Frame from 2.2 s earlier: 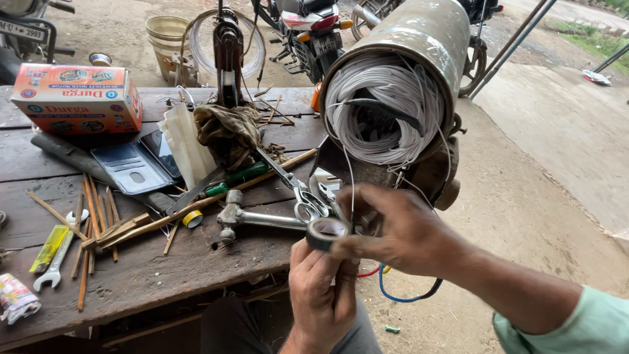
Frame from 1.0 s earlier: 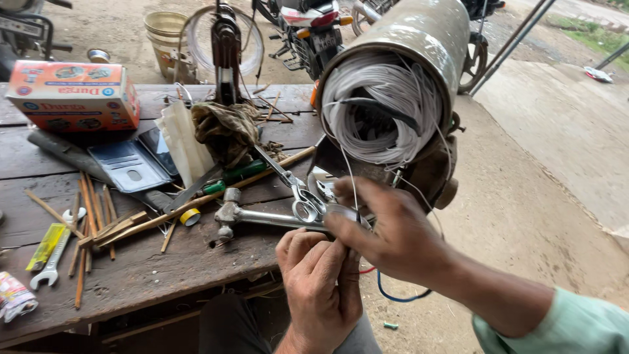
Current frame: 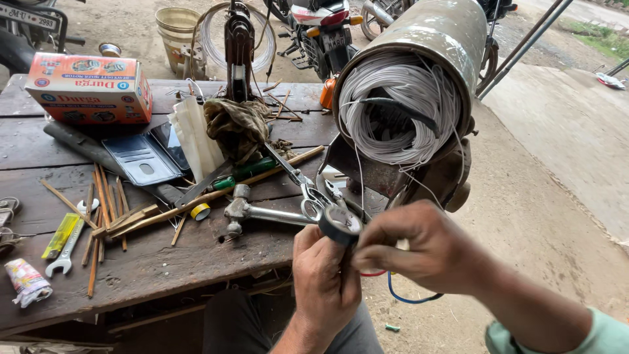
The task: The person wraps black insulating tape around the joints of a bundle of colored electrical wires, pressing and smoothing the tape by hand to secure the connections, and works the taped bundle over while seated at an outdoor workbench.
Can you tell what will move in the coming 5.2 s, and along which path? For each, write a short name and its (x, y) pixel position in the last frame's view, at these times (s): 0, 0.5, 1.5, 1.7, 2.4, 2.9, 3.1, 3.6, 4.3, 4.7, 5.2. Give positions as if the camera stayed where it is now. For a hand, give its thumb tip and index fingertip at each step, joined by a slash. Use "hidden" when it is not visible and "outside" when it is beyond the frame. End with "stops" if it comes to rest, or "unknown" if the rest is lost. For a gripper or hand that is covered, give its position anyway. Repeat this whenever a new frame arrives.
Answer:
black insulating tape roll: (339, 225) (367, 237) (354, 203) (371, 229) (344, 228) (368, 227) (371, 228) (329, 213) (363, 223) (332, 211) (350, 213)
left hand: (358, 242)/(363, 242) (356, 239)/(363, 237) (356, 237)/(352, 232) (354, 236)/(354, 232) (349, 227)/(347, 221) (353, 231)/(359, 234) (348, 225)/(358, 236) (345, 224)/(346, 227) (338, 218)/(347, 229) (343, 215)/(343, 217) (332, 221)/(344, 228)
right hand: (355, 264)/(364, 253) (347, 206)/(335, 208) (348, 213)/(345, 197) (350, 208)/(339, 217) (378, 219)/(352, 229) (347, 199)/(332, 217) (367, 210)/(351, 216) (369, 212)/(345, 196) (353, 207)/(339, 212) (373, 193)/(342, 195) (336, 187)/(319, 210)

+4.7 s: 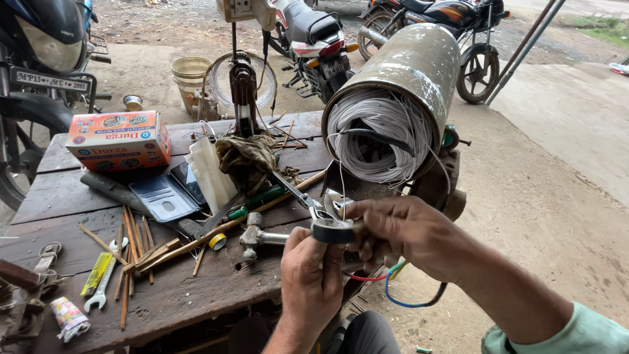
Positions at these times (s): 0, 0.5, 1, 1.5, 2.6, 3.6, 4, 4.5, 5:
black insulating tape roll: (333, 231) (352, 232) (344, 223) (360, 234) hidden (325, 228) (307, 222) (336, 235) (325, 234)
bundle of colored wires with taped joints: (381, 277) (387, 281) (376, 272) (365, 279) (391, 287) stops
left hand: (343, 235)/(344, 236) (335, 241)/(347, 246) (335, 236)/(333, 230) (342, 237)/(340, 227) (326, 243)/(323, 211) (348, 232)/(329, 222) (312, 224)/(316, 240) (351, 246)/(322, 228) (342, 262)/(320, 239)
right hand: (368, 211)/(342, 216) (335, 208)/(323, 232) (361, 204)/(343, 213) (359, 267)/(364, 242) (356, 224)/(332, 219) (347, 217)/(339, 214) (345, 222)/(331, 211) (346, 228)/(328, 222) (350, 228)/(337, 219)

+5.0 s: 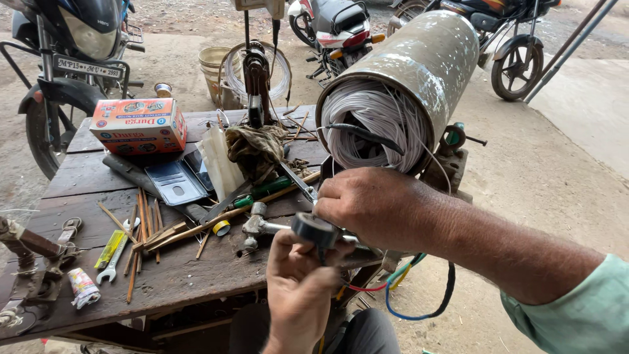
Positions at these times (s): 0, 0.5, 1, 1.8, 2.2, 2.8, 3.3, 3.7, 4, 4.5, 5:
black insulating tape roll: (314, 230) (299, 222) (305, 227) (316, 237) (306, 230) (338, 240) (320, 244) (302, 235) (317, 231) (331, 256) (310, 231)
left hand: (328, 260)/(310, 235) (308, 225)/(313, 233) (323, 248)/(301, 227) (333, 240)/(317, 227) (302, 235)/(311, 234) (361, 243)/(337, 228) (342, 255)/(316, 240) (308, 241)/(313, 240) (309, 245)/(308, 240) (347, 273)/(325, 233) (298, 238)/(298, 221)
right hand: (343, 225)/(330, 216) (338, 219)/(327, 215) (341, 228)/(320, 223) (337, 222)/(331, 217) (337, 230)/(315, 222) (351, 236)/(323, 224) (345, 231)/(326, 221) (339, 231)/(321, 223) stops

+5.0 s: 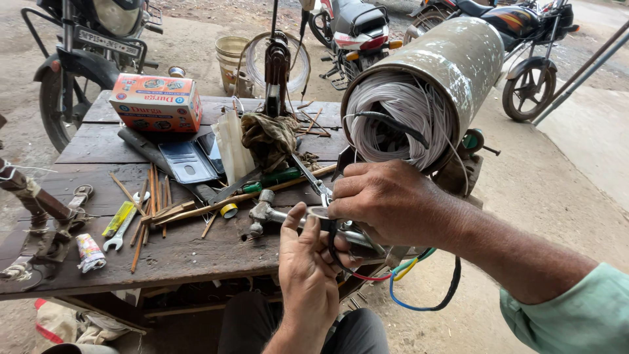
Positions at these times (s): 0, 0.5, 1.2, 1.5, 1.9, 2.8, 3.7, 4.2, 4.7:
black insulating tape roll: (321, 219) (354, 242) (314, 216) (340, 236) (358, 239) (334, 227) (323, 225) (362, 248) (360, 265)
left hand: (309, 224)/(309, 209) (356, 258)/(353, 230) (335, 232)/(331, 218) (319, 227)/(331, 229) (339, 246)/(345, 227) (335, 239)/(328, 213) (338, 237)/(316, 214) (363, 252)/(350, 224) (351, 265)/(353, 241)
right hand: (355, 222)/(333, 213) (356, 223)/(340, 216) (358, 219)/(341, 212) (362, 226)/(336, 218) (360, 230)/(336, 222) (359, 227)/(341, 216) (371, 233)/(351, 225) (371, 240)/(346, 226) (373, 241)/(353, 229)

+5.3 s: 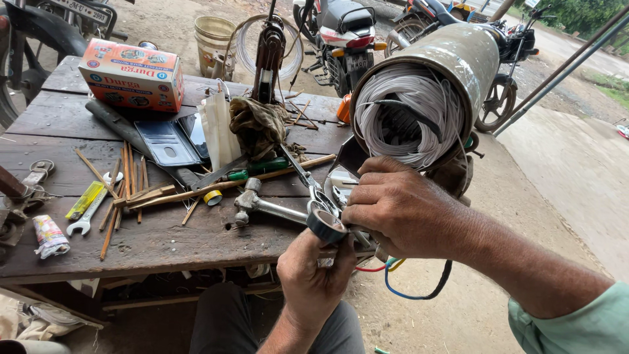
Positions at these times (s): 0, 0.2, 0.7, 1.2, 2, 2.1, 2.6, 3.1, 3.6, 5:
black insulating tape roll: (326, 223) (325, 225) (358, 242) (354, 251) (335, 223) (335, 221) (358, 245) (326, 231) (365, 247) (361, 249)
left hand: (347, 240)/(340, 231) (329, 231)/(335, 231) (346, 245)/(346, 219) (372, 248)/(359, 241) (330, 229)/(338, 229) (331, 231)/(331, 220) (349, 255)/(358, 231) (323, 245)/(331, 224) (351, 257)/(353, 233) (338, 240)/(349, 228)
right hand: (368, 229)/(350, 220) (360, 231)/(342, 220) (364, 234)/(348, 227) (372, 232)/(355, 223) (358, 234)/(344, 223) (357, 235)/(343, 223) (349, 233)/(336, 223) (357, 232)/(343, 224) (366, 235)/(346, 228) (357, 237)/(342, 229)

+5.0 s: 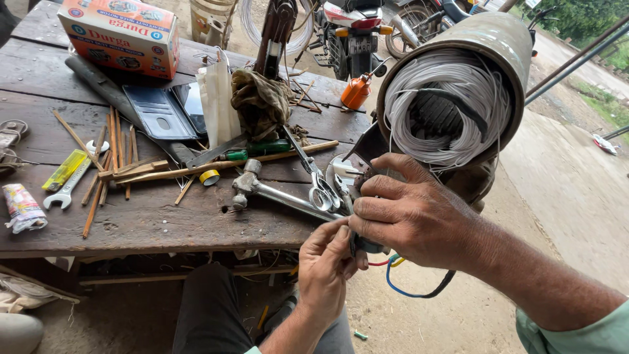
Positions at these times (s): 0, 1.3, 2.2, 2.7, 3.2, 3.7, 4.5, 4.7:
black insulating tape roll: (368, 243) (404, 259) (423, 283) (439, 294) (355, 251) (310, 228) (316, 217) (316, 217)
bundle of colored wires with taped joints: (384, 263) (393, 265) (380, 250) (387, 242) (387, 261) (382, 272) (403, 293) (422, 295)
left hand: (345, 233)/(355, 220) (363, 250)/(377, 237) (371, 259)/(384, 263) (379, 253)/(385, 249) (381, 265)/(375, 259) (358, 262)/(365, 259) (431, 331)/(415, 256) (422, 310)/(421, 261)
right hand: (370, 232)/(355, 223) (393, 251)/(410, 209) (395, 270)/(392, 255) (393, 268)/(391, 265) outside (288, 220)/(294, 210) (426, 309)/(412, 285) (435, 320)/(434, 274)

